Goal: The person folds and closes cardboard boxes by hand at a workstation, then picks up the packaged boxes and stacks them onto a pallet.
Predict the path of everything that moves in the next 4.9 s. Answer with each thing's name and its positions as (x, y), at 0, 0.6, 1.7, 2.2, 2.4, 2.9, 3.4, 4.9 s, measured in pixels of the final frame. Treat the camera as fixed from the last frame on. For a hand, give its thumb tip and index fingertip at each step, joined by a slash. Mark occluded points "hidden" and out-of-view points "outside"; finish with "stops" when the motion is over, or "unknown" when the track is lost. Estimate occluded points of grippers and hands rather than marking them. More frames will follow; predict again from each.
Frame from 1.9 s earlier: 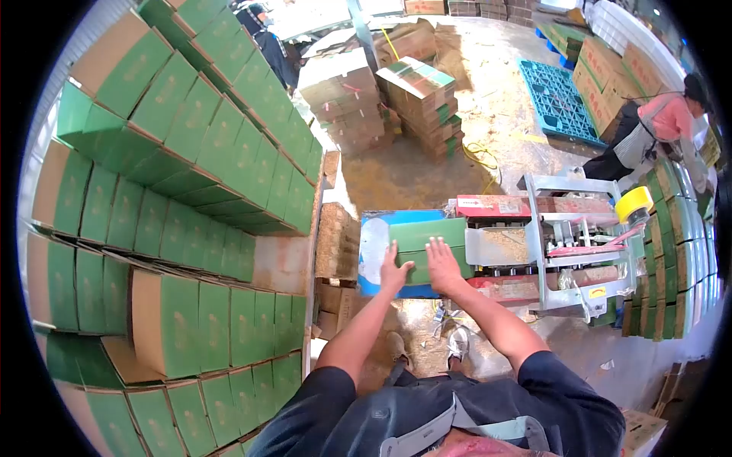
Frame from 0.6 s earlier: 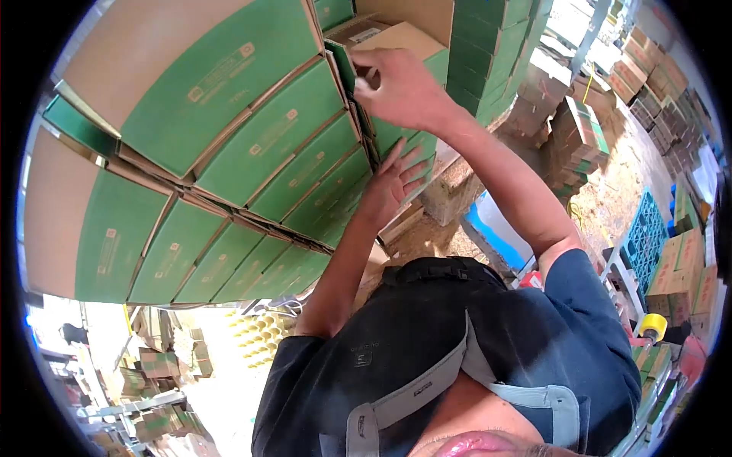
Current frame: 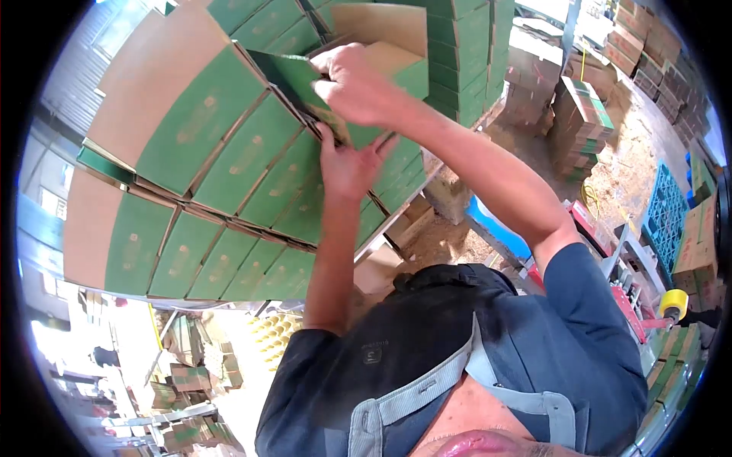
green cardboard box: (366, 78) (531, 168) (533, 200) (561, 224) (574, 244) (578, 248) (579, 254) hidden
green cardboard box: hidden (353, 118) (353, 118) (353, 118) (353, 118) (353, 118) (353, 118) (359, 96)
left hand: (322, 123)/(364, 106) (515, 223)/(519, 208) (509, 200)/(502, 174) (534, 222)/(536, 205) (546, 235)/(553, 220) (534, 248)/(539, 238) (430, 253)/(433, 251) (360, 176)/(368, 159)
right hand: (317, 85)/(327, 82) (547, 226)/(545, 200) (514, 190)/(528, 180) (537, 242)/(547, 223) (532, 281)/(542, 270) (522, 266)/(526, 254) (523, 253)/(525, 252) (315, 131)/(326, 124)

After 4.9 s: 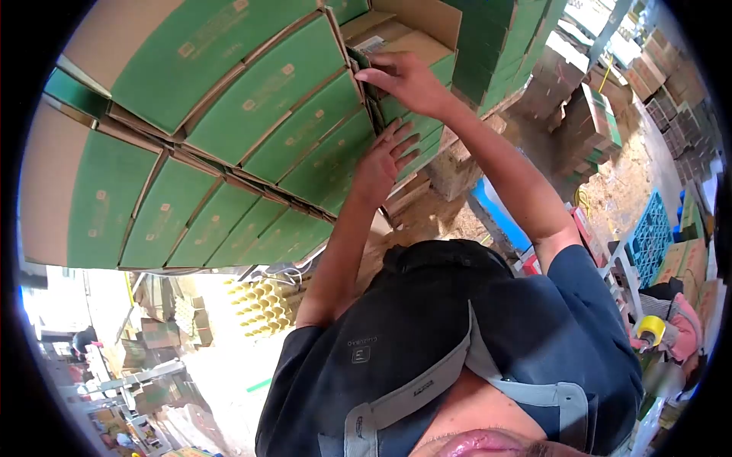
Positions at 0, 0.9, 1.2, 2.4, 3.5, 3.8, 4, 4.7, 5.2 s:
green cardboard box: (406, 51) (482, 90) (550, 168) (546, 195) (578, 247) (573, 253) (573, 252) hidden hidden
left hand: (392, 139)/(400, 122) (442, 129)/(460, 109) (512, 224)/(530, 205) (515, 188)/(518, 164) (512, 244)/(513, 234) (437, 230)/(437, 223) (414, 243)/(414, 239) (428, 206)/(433, 197) (389, 145)/(406, 140)
right hand: (360, 77)/(369, 73) (532, 111)/(534, 107) (566, 233)/(564, 209) (512, 208)/(532, 186) (512, 273)/(516, 262) (528, 256)/(528, 257) (525, 255)/(526, 256) (498, 203)/(502, 183) (374, 108)/(373, 90)

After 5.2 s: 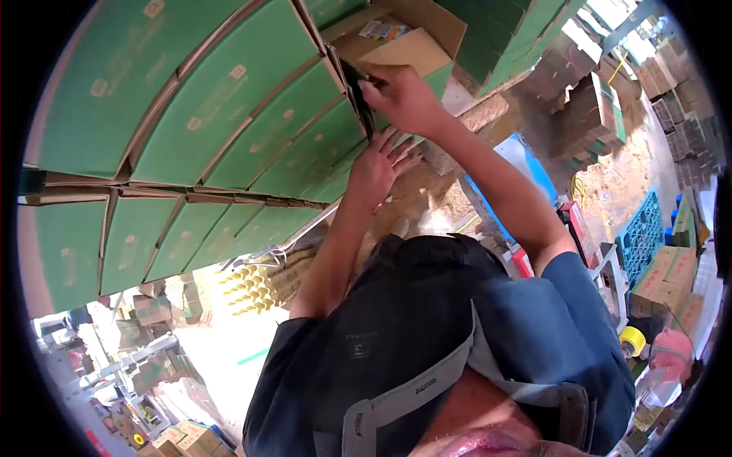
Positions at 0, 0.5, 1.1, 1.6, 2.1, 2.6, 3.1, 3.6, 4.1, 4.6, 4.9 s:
green cardboard box: (395, 54) (424, 81) (533, 174) (527, 185) (523, 187) (543, 218) (561, 255) hidden hidden hidden hidden
green cardboard box: hidden hidden (380, 90) (380, 90) (380, 90) (380, 90) (380, 90) (380, 90) (394, 84) (432, 107) (519, 164)
left hand: (377, 133)/(398, 126) (378, 123)/(408, 111) (504, 205)/(512, 190) (512, 188)/(506, 174) (514, 182)/(515, 149) (533, 211)/(544, 192) (545, 240)/(559, 227) (440, 191)/(438, 177) (381, 149)/(395, 145) (386, 139)/(411, 133) (488, 205)/(497, 190)
right hand: (360, 97)/(360, 74) (430, 82)/(439, 77) (542, 225)/(540, 208) (541, 222)/(545, 216) (517, 193)/(531, 180) (537, 234)/(552, 219) (490, 279)/(496, 269) (477, 202)/(481, 187) (375, 126)/(371, 104) (436, 140)/(446, 121) (531, 229)/(527, 209)

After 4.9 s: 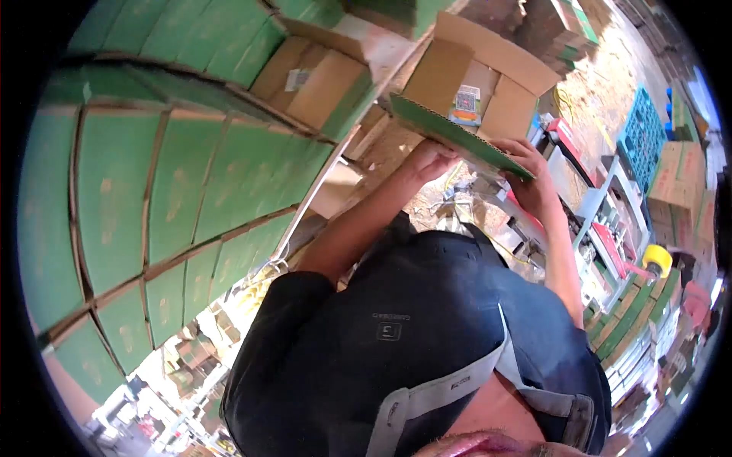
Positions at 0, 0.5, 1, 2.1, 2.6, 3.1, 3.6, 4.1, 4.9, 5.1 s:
green cardboard box: (475, 98) (501, 113) (500, 114) (561, 182) hidden hidden hidden hidden hidden hidden
green cardboard box: (311, 82) (311, 82) (311, 82) (311, 82) (311, 82) (311, 82) (314, 78) (428, 92) (498, 118) (495, 120)
left hand: (453, 154)/(460, 135) (476, 120)/(467, 101) (474, 106)/(462, 90) (540, 174)/(549, 154) (403, 187)/(406, 172) (326, 149)/(334, 139) (320, 136)/(337, 126) (417, 138)/(423, 123) (482, 123)/(474, 103) (481, 115)/(469, 89)
right hand: (505, 172)/(492, 152) (516, 162)/(513, 152) (531, 81)/(546, 69) (496, 249)/(502, 236) (474, 182)/(472, 168) (303, 133)/(291, 110) (307, 121)/(302, 113) (460, 162)/(451, 145) (523, 154)/(527, 146) (543, 103)/(557, 93)

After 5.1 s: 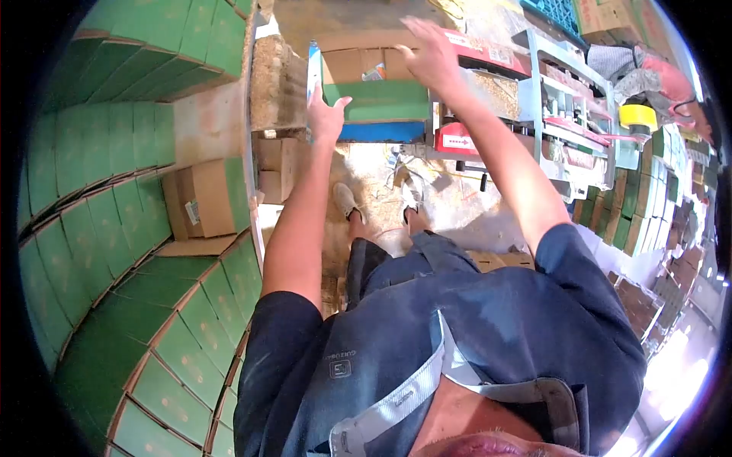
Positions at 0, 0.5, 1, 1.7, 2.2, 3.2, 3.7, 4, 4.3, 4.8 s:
green cardboard box: (373, 82) (371, 84) (463, 90) hidden hidden hidden hidden hidden hidden hidden
green cardboard box: (206, 202) (206, 202) (206, 202) (206, 202) (198, 202) (264, 153) (370, 82) (370, 80) (373, 79) (428, 80)
left hand: (348, 99)/(318, 82) (352, 97)/(338, 69) (438, 96)/(432, 71) (308, 194)/(304, 181) (252, 231)/(257, 216) (299, 178)/(300, 164) (347, 121)/(324, 96) (338, 102)/(311, 83) (342, 101)/(310, 78) (374, 102)/(358, 72)
right hand: (398, 42)/(406, 17) (382, 113)/(377, 75) (430, 175)/(428, 152) (328, 212)/(319, 196) (235, 246)/(216, 236) (329, 185)/(311, 179) (412, 126)/(396, 117) (416, 79)/(418, 68) (345, 67)/(357, 42) (406, 111)/(393, 78)

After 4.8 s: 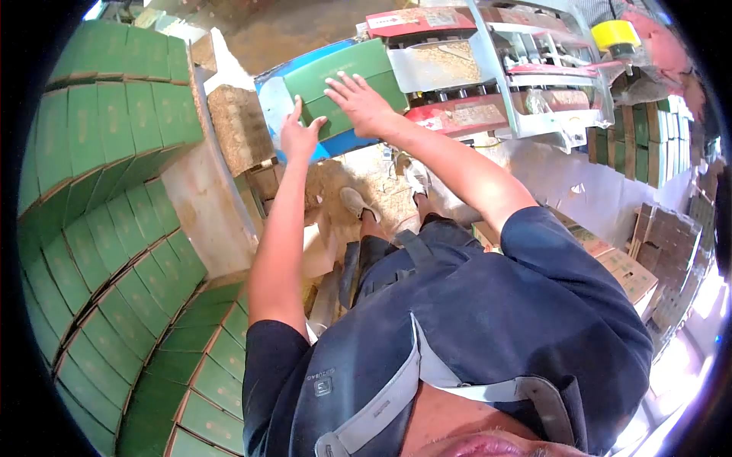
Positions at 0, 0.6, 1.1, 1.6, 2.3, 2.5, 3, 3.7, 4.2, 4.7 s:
green cardboard box: (344, 89) (431, 79) (435, 117) (437, 66) hidden hidden hidden hidden hidden hidden
green cardboard box: hidden hidden outside outside outside outside outside outside (242, 138) (313, 99)
left hand: (324, 119)/(298, 96) (396, 101)/(385, 74) (326, 259)/(324, 250) (330, 310)/(327, 301) (362, 325)/(357, 318) (330, 330)/(322, 320) (242, 451)/(217, 427) outside (247, 177)/(250, 157) (305, 139)/(290, 123)
right hand: (355, 117)/(329, 91) (417, 215)/(406, 200) (368, 189)/(352, 178) (393, 115)/(391, 109) (362, 119)/(358, 106) (241, 264)/(223, 255) outside unknown

